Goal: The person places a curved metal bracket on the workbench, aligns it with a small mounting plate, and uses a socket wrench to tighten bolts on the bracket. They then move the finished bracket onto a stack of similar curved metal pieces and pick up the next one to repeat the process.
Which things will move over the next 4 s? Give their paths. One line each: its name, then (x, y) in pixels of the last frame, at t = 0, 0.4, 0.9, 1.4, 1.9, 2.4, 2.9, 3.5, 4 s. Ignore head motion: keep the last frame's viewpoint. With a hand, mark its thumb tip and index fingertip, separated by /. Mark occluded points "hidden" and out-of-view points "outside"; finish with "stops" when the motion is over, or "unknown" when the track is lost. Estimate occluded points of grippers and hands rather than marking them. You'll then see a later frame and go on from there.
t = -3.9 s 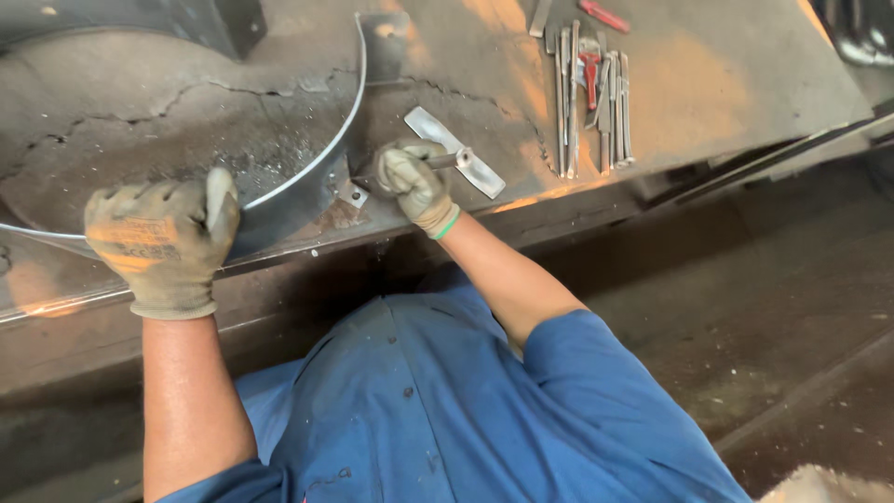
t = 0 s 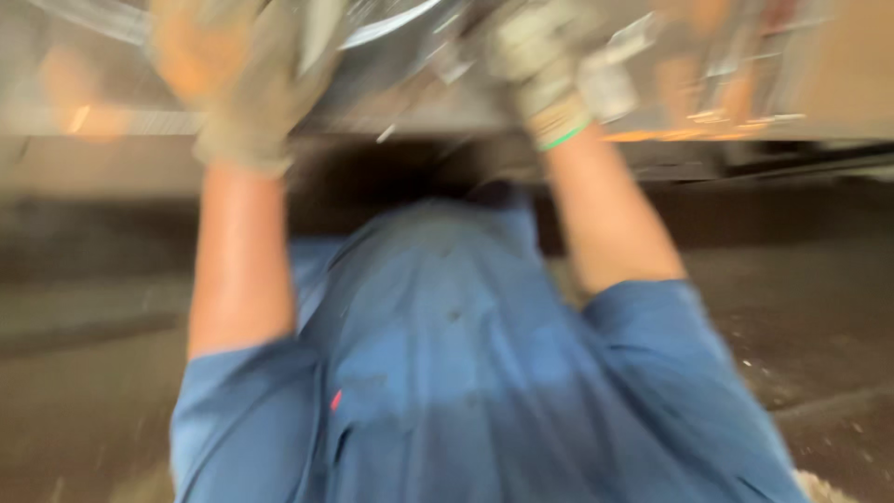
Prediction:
curved steel half-ring bracket: (196, 45) (177, 72) (172, 70) (176, 67) (181, 67) (189, 69) (183, 67) (282, 115) (272, 118)
steel chisel with mushroomed head: (538, 28) (536, 51) (536, 49) (523, 60) (483, 133) (523, 132) (485, 132) (580, 25) outside
left hand: (306, 20)/(280, 48) (274, 17)/(263, 71) (288, 15)/(269, 73) (293, 9)/(276, 69) (305, 3)/(280, 70) (313, 1)/(283, 66) (327, 3)/(294, 55) (331, 10)/(298, 50) (332, 18)/(315, 27)
right hand: (509, 30)/(515, 53) (523, 45)/(520, 67) (508, 45)/(519, 76) (508, 54)/(514, 85) (472, 127)/(479, 143) (495, 136)/(506, 144) (437, 149)/(471, 153) outside/(579, 40) outside/(592, 17)

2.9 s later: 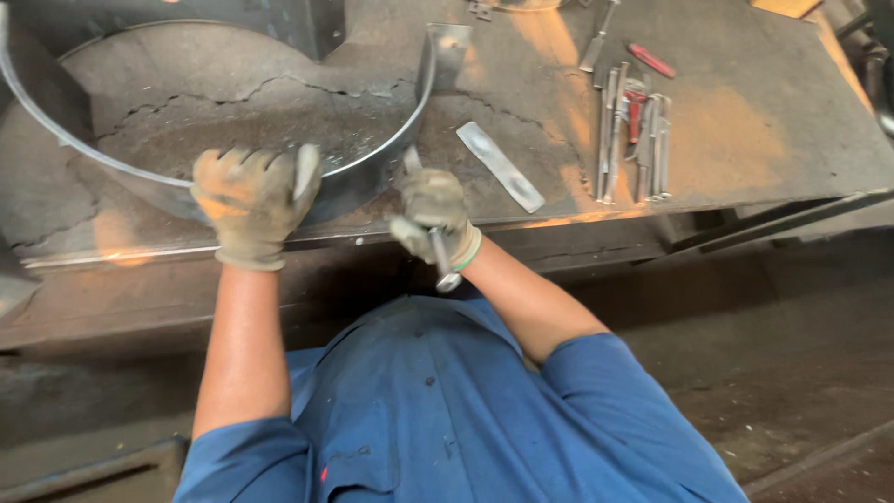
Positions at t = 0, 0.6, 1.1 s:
curved steel half-ring bracket: (210, 198) (279, 225) (271, 228)
steel chisel with mushroomed head: (430, 218) (492, 147) (517, 130)
left hand: (313, 150)/(289, 184) (315, 153)/(292, 180) (316, 157)/(304, 165)
right hand: (396, 233)/(423, 235) (493, 130)/(494, 156) (500, 111)/(501, 142)

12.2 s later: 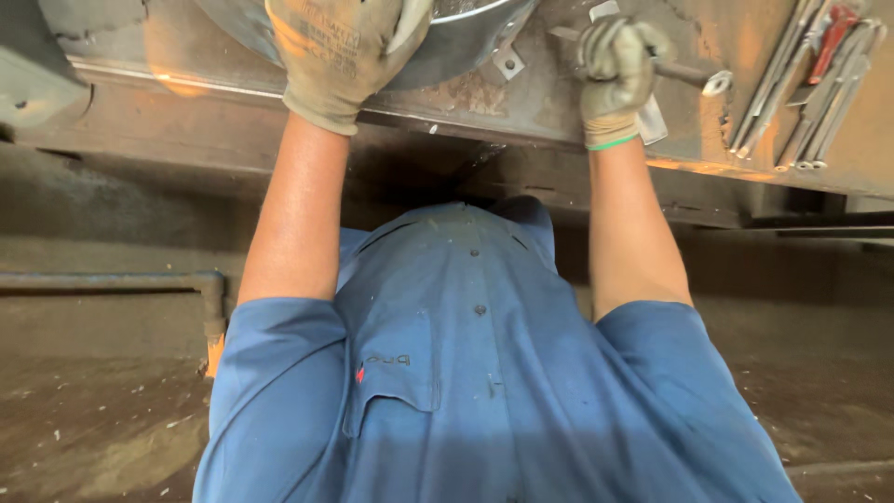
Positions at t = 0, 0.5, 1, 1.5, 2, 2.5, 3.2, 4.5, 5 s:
curved steel half-ring bracket: hidden (332, 38) (255, 23) (284, 22) (275, 39) (288, 45) (273, 53) (273, 33) hidden
steel chisel with mushroomed head: (640, 59) (633, 108) (628, 107) (633, 110) (634, 101) (623, 90) (626, 17) (565, 130) (613, 69)
right hand: (623, 37)/(615, 66) (626, 98)/(613, 111) (612, 103)/(601, 112) (609, 99)/(601, 94) (615, 93)/(601, 108) (603, 78)/(596, 72) outside (570, 133)/(573, 155) (634, 61)/(619, 88)

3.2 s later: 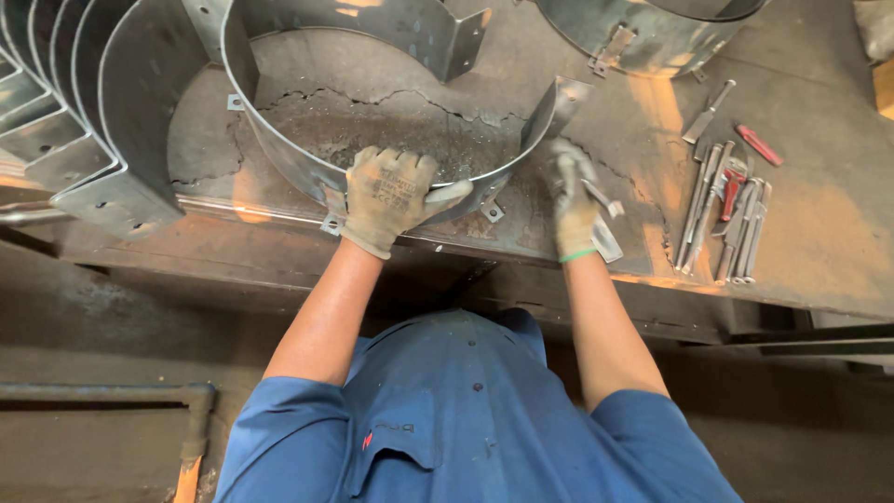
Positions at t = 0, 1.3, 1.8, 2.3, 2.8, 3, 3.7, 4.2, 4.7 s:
curved steel half-ring bracket: (356, 196) (360, 184) hidden hidden hidden (350, 174) (342, 170) (343, 169) (340, 187)
steel chisel with mushroomed head: (587, 179) (552, 247) (579, 210) (628, 217) (570, 202) (560, 194) (562, 196) (546, 200) (579, 210)
right hand: (574, 162)/(566, 150) (555, 249)/(559, 265) (592, 207)/(585, 222) (622, 221)/(605, 229) (567, 184)/(563, 211) (549, 186)/(545, 212) (551, 186)/(539, 193) (539, 193)/(530, 196) (567, 204)/(558, 231)

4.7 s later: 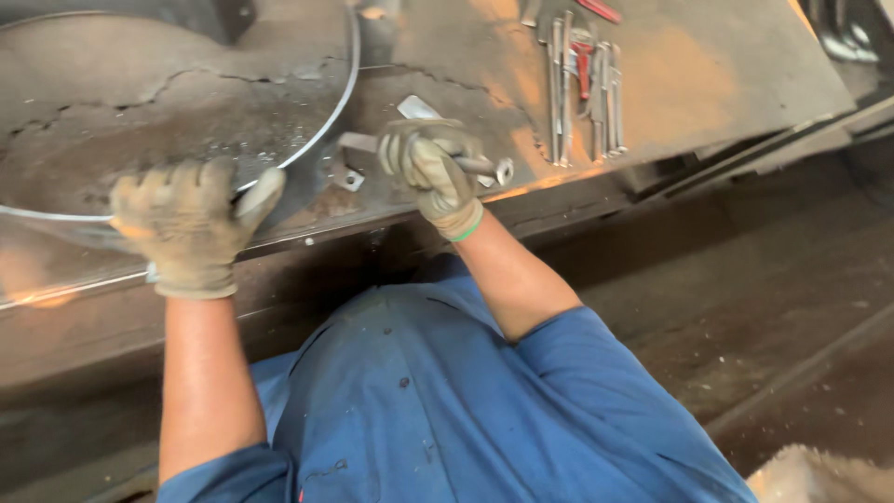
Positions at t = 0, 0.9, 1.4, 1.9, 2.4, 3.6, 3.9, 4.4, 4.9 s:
steel chisel with mushroomed head: (425, 155) (390, 221) (407, 151) (437, 143) (431, 133) (429, 131) (423, 128) (427, 136) (409, 136)
left hand: (269, 181)/(222, 195) (279, 166)/(233, 188) (279, 164)/(232, 190) (275, 165)/(232, 186) (273, 163)/(232, 182) (274, 164)/(233, 180) (273, 162)/(232, 183) stops
right hand: (406, 156)/(416, 185) (372, 232)/(391, 237) (408, 132)/(424, 163) (438, 125)/(446, 161) (429, 116)/(440, 154) (420, 119)/(432, 155) (415, 113)/(431, 149) (419, 122)/(432, 158) (410, 114)/(425, 154)

